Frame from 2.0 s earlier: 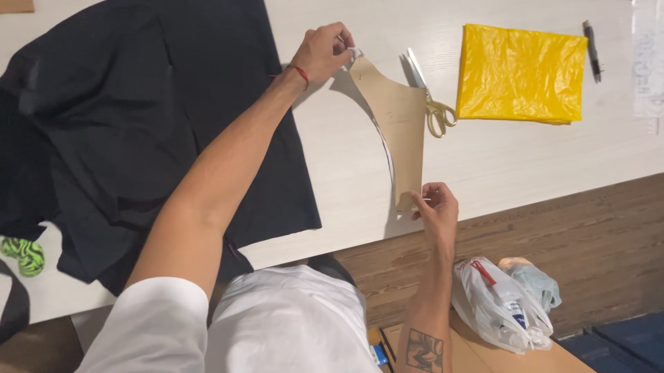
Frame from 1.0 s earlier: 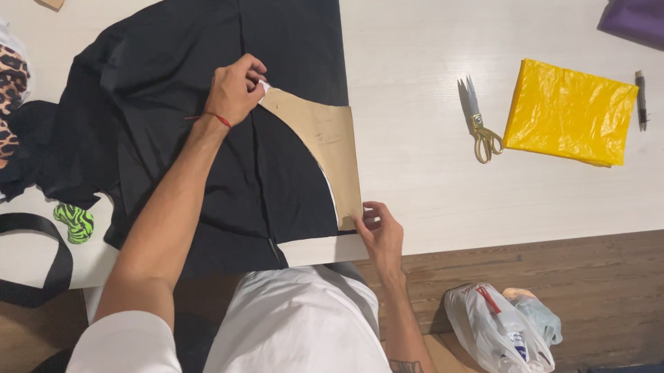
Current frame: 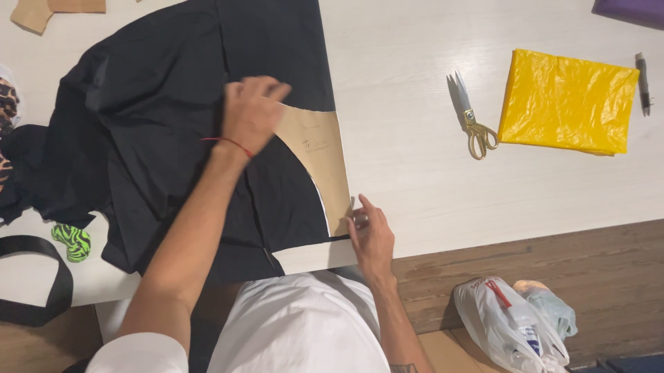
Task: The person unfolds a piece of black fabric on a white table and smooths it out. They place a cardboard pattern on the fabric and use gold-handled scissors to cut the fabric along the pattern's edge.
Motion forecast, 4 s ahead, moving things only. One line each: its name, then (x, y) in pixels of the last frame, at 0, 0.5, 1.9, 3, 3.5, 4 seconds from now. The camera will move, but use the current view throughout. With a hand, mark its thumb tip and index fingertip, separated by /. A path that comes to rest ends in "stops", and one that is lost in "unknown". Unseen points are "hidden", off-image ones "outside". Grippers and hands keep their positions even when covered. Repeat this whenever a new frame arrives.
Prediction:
left hand: (281, 106)/(288, 91) (244, 102)/(239, 90) (244, 98)/(239, 82) (349, 180)/(341, 129) stops
right hand: (348, 220)/(360, 197) (344, 221)/(356, 203) (346, 216)/(353, 203) (348, 221)/(359, 208) (350, 223)/(357, 210) (348, 215)/(348, 207)

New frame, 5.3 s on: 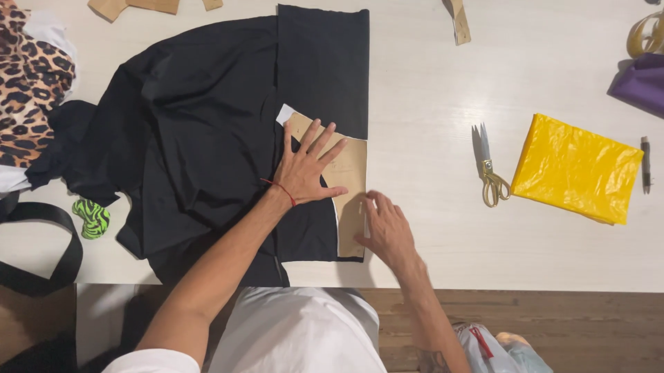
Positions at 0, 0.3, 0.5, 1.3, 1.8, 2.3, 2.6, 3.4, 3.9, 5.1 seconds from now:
gold-handled scissors: (487, 169) (487, 169) (487, 169) (487, 169) (487, 169) (487, 169) (487, 169) (487, 169) (489, 167) (462, 167)
left hand: (347, 192)/(347, 141) (346, 191)/(348, 141) (346, 191)/(350, 140) (346, 191)/(350, 141) (348, 188)/(348, 142) (346, 175)/(337, 150) (346, 172)/(332, 140) (359, 168)/(334, 139) (367, 152)/(336, 145) (369, 142)/(337, 145)
right hand: (359, 241)/(363, 204) (356, 239)/(361, 184) (360, 226)/(362, 172) (360, 228)/(361, 174) (362, 229)/(360, 174) (361, 232)/(360, 177) (361, 230)/(358, 176) (403, 212)/(404, 178) (494, 193)/(495, 182) (488, 166)/(463, 171)

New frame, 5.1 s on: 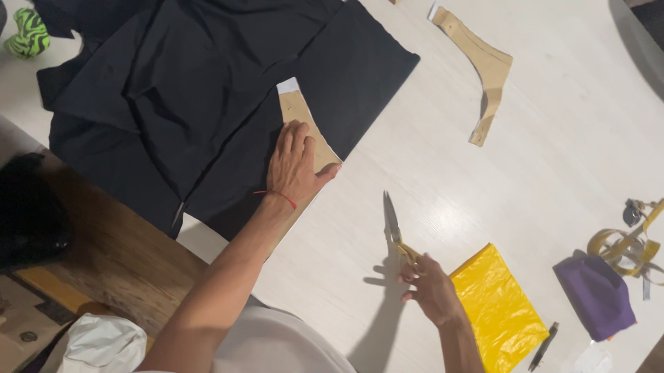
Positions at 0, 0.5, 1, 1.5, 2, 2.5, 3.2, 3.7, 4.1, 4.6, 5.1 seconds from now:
gold-handled scissors: (400, 245) (387, 212) (373, 186) (370, 182) (370, 183) (366, 183) (360, 182) (358, 180) (354, 176) (349, 170) (347, 167)
left hand: (339, 165)/(309, 146) (337, 159)/(308, 137) (336, 152)/(308, 133) (335, 152)/(306, 134) (334, 150)/(306, 132) (335, 151)/(306, 132) (332, 149)/(306, 131) (327, 151)/(307, 133) (325, 152)/(306, 134) stops
right hand: (421, 258)/(400, 248) (393, 220)/(387, 243) (377, 196)/(383, 221) (372, 194)/(383, 212) (371, 199)/(381, 215) (368, 197)/(377, 218) (361, 198)/(365, 217) (359, 191)/(362, 214) (356, 189)/(358, 211) (351, 183)/(354, 205) (349, 178)/(352, 202)

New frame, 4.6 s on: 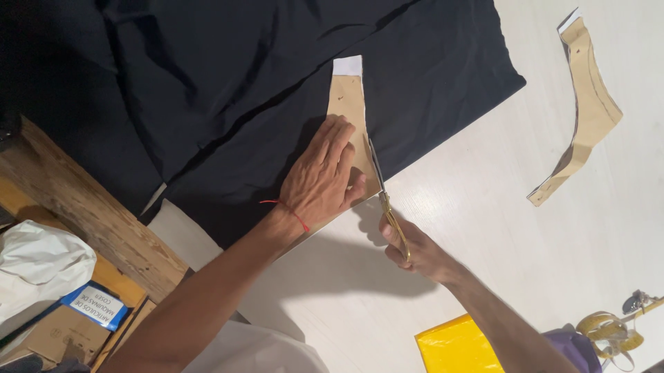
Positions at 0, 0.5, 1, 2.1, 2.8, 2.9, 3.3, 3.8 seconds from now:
gold-handled scissors: (384, 199) (384, 197) (381, 187) (375, 172) (372, 165) (372, 161) (371, 155) (371, 151)
left hand: (364, 176)/(347, 147) (362, 175)/(347, 149) (361, 176)/(346, 152) (353, 172)/(345, 151) (349, 171)/(346, 144) (351, 172)/(346, 144) (357, 170)/(345, 147) (357, 168)/(346, 146)
right hand: (384, 222)/(375, 240) (384, 217)/(375, 237) (380, 206)/(371, 230) (366, 186)/(359, 215) (359, 180)/(356, 210) (362, 174)/(357, 207) (360, 171)/(356, 202) (357, 167)/(356, 196)

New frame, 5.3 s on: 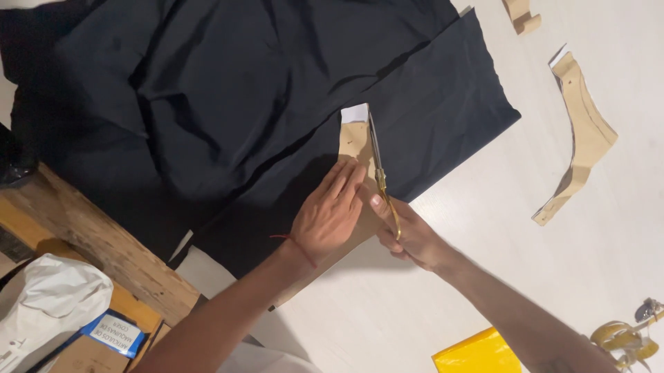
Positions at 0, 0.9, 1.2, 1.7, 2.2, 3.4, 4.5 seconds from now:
gold-handled scissors: (380, 177) (380, 177) (379, 178) (377, 171) (376, 165) (376, 152) (391, 279)
left hand: (358, 201)/(359, 183) (352, 182)/(361, 138) (349, 184)/(360, 138) (349, 180)/(359, 136) (343, 191)/(359, 138) (351, 190)/(359, 140) (349, 193)/(364, 145)
right hand: (369, 184)/(364, 217) (369, 187)/(362, 214) (366, 193)/(361, 216) (364, 180)/(357, 209) (363, 178)/(360, 204) (361, 171)/(362, 191) (396, 302)/(385, 315)

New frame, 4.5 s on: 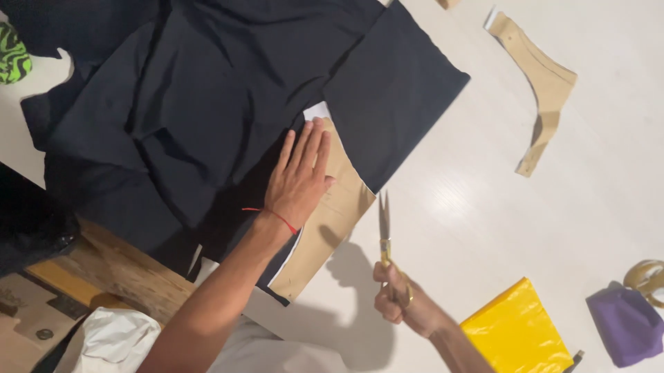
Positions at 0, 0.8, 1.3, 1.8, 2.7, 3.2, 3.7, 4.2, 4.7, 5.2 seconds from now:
gold-handled scissors: (385, 250) (367, 253) (358, 279) (320, 285) (311, 282) (306, 286) (319, 350) (314, 343) (314, 340) (309, 342)
left hand: (332, 181)/(328, 132) (348, 212)/(328, 137) (346, 211)/(327, 137) (340, 209)/(322, 135) (283, 289)/(337, 254) (273, 288)/(332, 244) (281, 293)/(336, 244) (280, 284)/(338, 235) stops
right hand: (390, 267)/(388, 285) (370, 265)/(352, 278) (333, 300)/(336, 304) (291, 294)/(323, 274) (290, 292)/(319, 271) (286, 314)/(316, 294) outside outside (317, 366)/(329, 367) outside/(320, 371)

